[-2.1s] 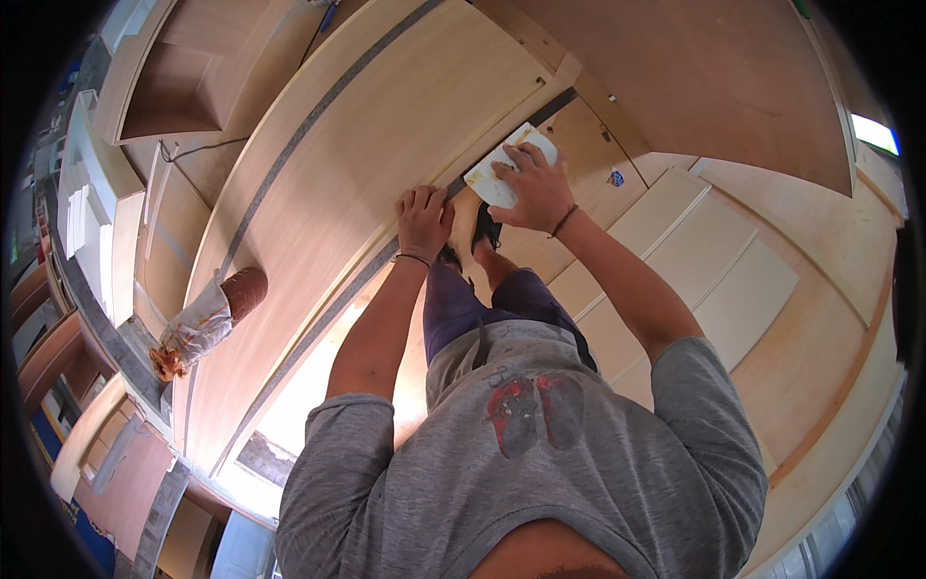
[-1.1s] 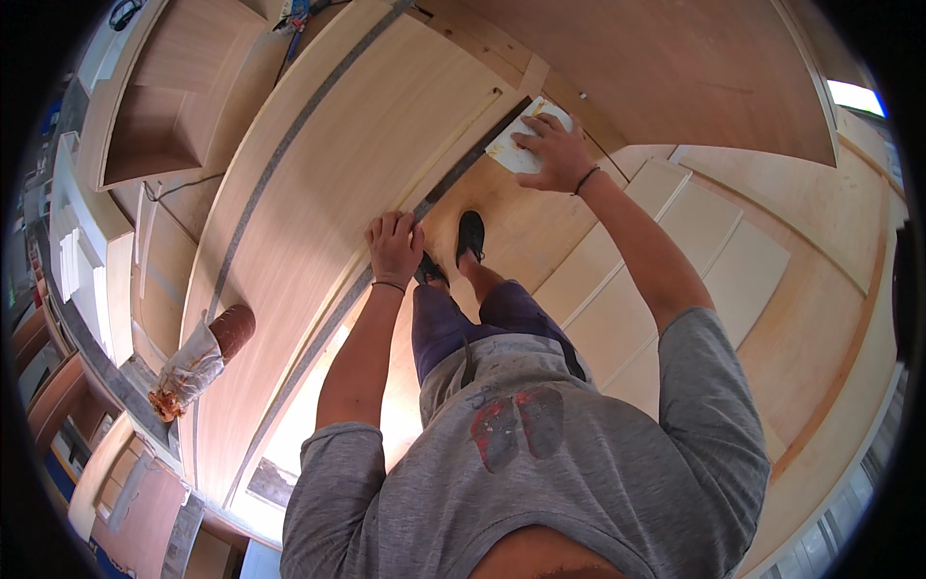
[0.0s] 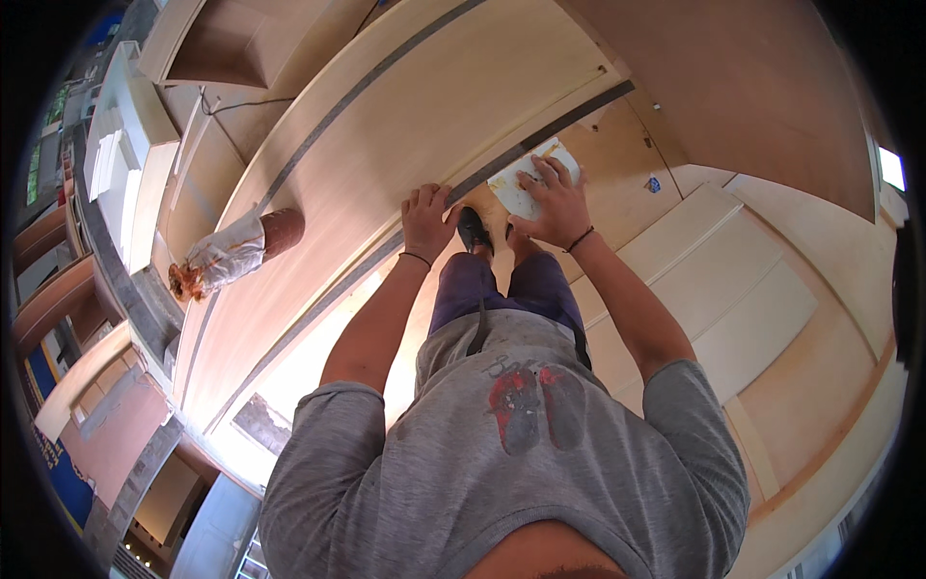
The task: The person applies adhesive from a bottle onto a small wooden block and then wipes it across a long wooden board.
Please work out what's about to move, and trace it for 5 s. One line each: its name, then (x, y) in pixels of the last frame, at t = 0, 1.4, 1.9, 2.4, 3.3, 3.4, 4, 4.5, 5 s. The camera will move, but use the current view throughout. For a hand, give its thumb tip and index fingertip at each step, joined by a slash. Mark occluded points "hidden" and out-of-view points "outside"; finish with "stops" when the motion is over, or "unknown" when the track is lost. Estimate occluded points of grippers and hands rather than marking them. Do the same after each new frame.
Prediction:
white glue-stained spreader: (534, 178) (524, 175) (512, 199) (482, 207) (482, 204) (485, 207) (450, 234) (446, 242) (442, 233)
left hand: (461, 206)/(451, 188) (459, 206)/(454, 199) (440, 223)/(431, 207) (427, 234)/(419, 227) (428, 231)/(421, 226) (427, 230)/(420, 226) (389, 262)/(379, 250) stops
right hand: (516, 220)/(523, 176) (508, 212)/(514, 170) (493, 244)/(500, 198) (465, 248)/(471, 206) (464, 246)/(471, 201) (467, 247)/(475, 203) (436, 271)/(439, 231) (429, 278)/(434, 237) (428, 271)/(434, 228)

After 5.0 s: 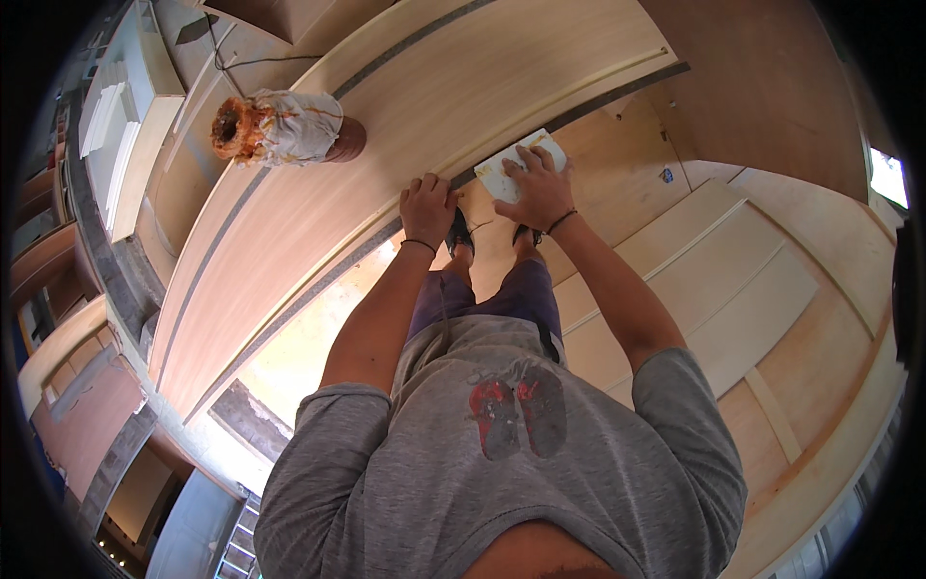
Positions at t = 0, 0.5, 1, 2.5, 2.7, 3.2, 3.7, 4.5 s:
white glue-stained spreader: (519, 166) (524, 189) (476, 200) (452, 224) (435, 224) (437, 219) (439, 217) (405, 246)
left hand: (454, 193)/(447, 187) (449, 201)/(438, 186) (409, 229)/(401, 222) (388, 250)/(376, 231) (373, 256)/(363, 246) (373, 250)/(367, 246) (376, 246)/(369, 242) (345, 275)/(340, 267)
right hand: (500, 204)/(509, 162) (500, 226)/(512, 184) (455, 237)/(465, 196) (435, 266)/(441, 223) (420, 263)/(424, 225) (420, 260)/(425, 218) (424, 257)/(431, 217) (392, 280)/(394, 243)

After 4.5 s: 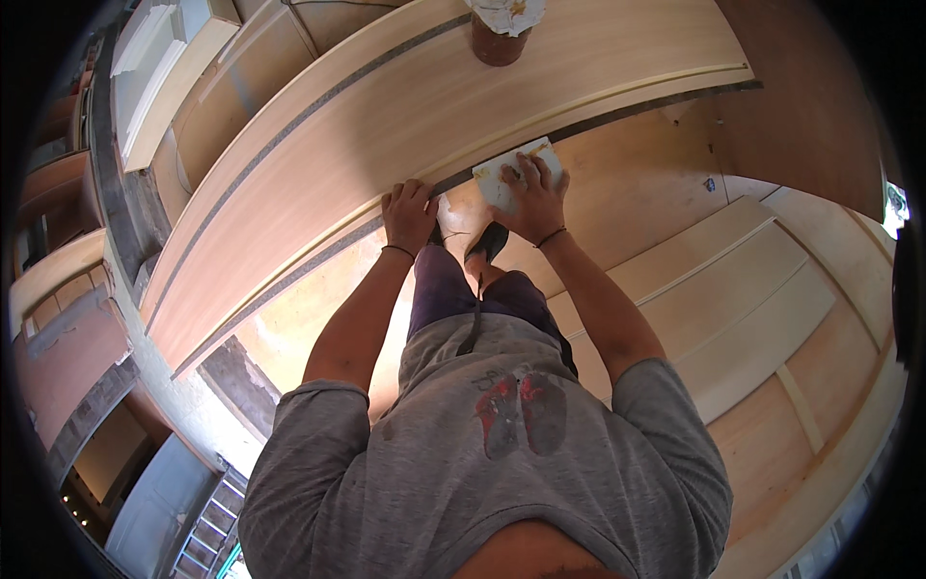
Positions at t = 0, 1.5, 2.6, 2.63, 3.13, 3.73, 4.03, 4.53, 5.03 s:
white glue-stained spreader: (517, 175) (477, 194) (446, 217) (445, 217) (444, 223) (447, 221) (432, 232) (402, 234) (408, 231)
long dark edge banding strip: (444, 185) (444, 185) (409, 204) (409, 204) (408, 206) (401, 211) (383, 221) (367, 235) (359, 237)
left hand: (435, 199)/(431, 188) (402, 220)/(396, 210) (375, 236)/(367, 225) (374, 236)/(366, 227) (374, 236)/(368, 231) (375, 234)/(370, 228) (376, 235)/(368, 229) (375, 235)/(371, 223) (360, 245)/(352, 237)
right hand: (493, 211)/(506, 169) (453, 229)/(466, 188) (425, 254)/(437, 213) (423, 254)/(435, 212) (421, 259)/(433, 218) (423, 253)/(438, 215) (409, 271)/(423, 232) (387, 271)/(393, 231) (388, 265)/(397, 228)

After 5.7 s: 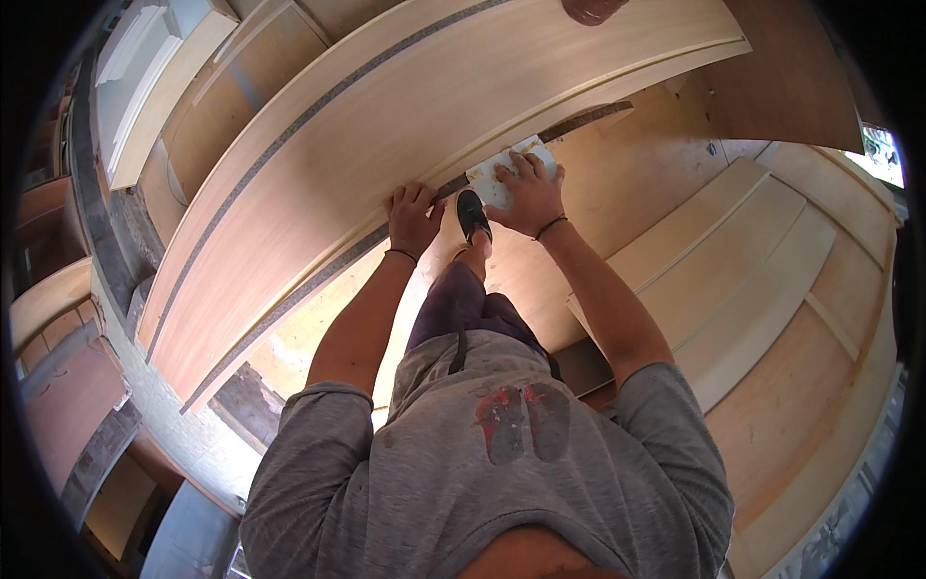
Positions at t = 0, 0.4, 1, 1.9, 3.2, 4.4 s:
white glue-stained spreader: (511, 172) (516, 173) (512, 200) (588, 144) (735, 65) (704, 64)
long dark edge banding strip: (451, 187) (454, 187) (444, 192) (428, 198) (500, 114) (492, 136)
left hand: (442, 202)/(434, 195) (443, 204)/(434, 195) (442, 202)/(433, 195) (430, 210)/(417, 197) (481, 131)/(476, 117) (483, 151)/(479, 139)
right hand: (489, 213)/(500, 171) (493, 211)/(505, 169) (520, 212)/(521, 197) (636, 157)/(597, 121) (771, 91)/(744, 54) (731, 71)/(710, 52)

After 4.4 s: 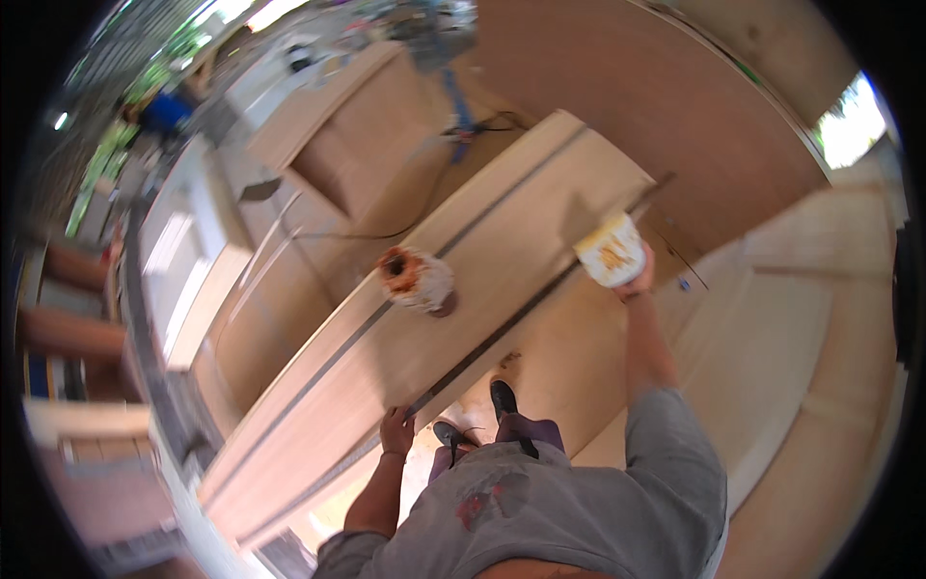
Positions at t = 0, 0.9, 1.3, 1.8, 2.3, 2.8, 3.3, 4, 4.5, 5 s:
white glue-stained spreader: (612, 252) (592, 300) (563, 313) (584, 307) (576, 308) (541, 341) (508, 364) (530, 397) (585, 423) (609, 445)
brown glue bottle with white wrapping: (420, 281) (420, 281) (420, 281) (420, 281) (420, 281) (420, 281) (420, 281) (420, 281) (420, 281) (434, 263)
long dark edge banding strip: (420, 404) (431, 395) (427, 405) (428, 400) (450, 402) (404, 441) (384, 461) (379, 457) (399, 461) (399, 461)
left hand: (413, 418)/(409, 409) (416, 408)/(414, 397) (419, 413)/(417, 403) (437, 404)/(434, 392) (470, 392)/(457, 382) (380, 468)/(347, 461) (378, 467)/(350, 465) (365, 480)/(341, 474) (422, 364)/(369, 332) (464, 269)/(405, 240)
right hand: (643, 243)/(618, 231) (625, 286)/(593, 278) (594, 295)/(560, 292) (619, 292)/(582, 282) (607, 285)/(565, 285) (577, 318)/(528, 319) (534, 341)/(492, 340) (568, 385)/(523, 370) (641, 437)/(601, 398) (660, 456)/(624, 418)

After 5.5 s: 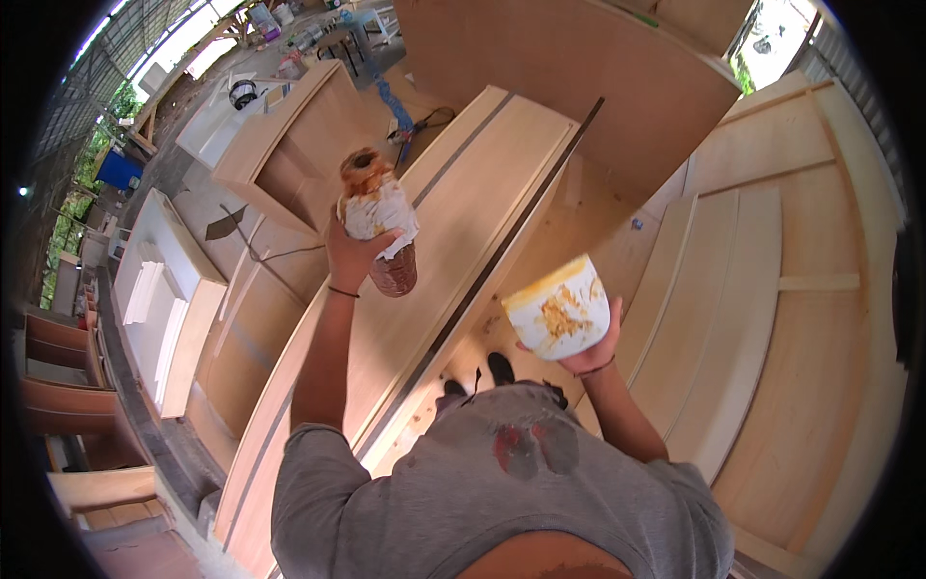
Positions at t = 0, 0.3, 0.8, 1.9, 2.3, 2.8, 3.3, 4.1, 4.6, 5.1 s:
white glue-stained spreader: (558, 308) (507, 292) (477, 308) (478, 311) (476, 312) (513, 275) (523, 273) (576, 283) (545, 321) (542, 319)
brown glue bottle with white wrapping: (379, 220) (383, 245) (394, 259) (407, 258) (405, 263) (404, 278) (417, 287) (325, 294) (326, 296) (346, 281)
left hand: (399, 230)/(357, 199) (381, 278)/(366, 208) (364, 295)/(370, 224) (372, 298)/(378, 221) (375, 302)/(377, 226) (396, 311)/(388, 245) (422, 317)/(402, 256) (343, 304)/(307, 289) (347, 306)/(306, 301) (402, 362)/(360, 355)
right hand: (619, 297)/(564, 276) (562, 269)/(504, 258) (517, 276)/(464, 278) (513, 277)/(450, 288) (510, 279)/(451, 288) (557, 253)/(501, 248) (573, 298)/(515, 245) (657, 284)/(582, 237) (612, 290)/(537, 281) (586, 292)/(532, 294)

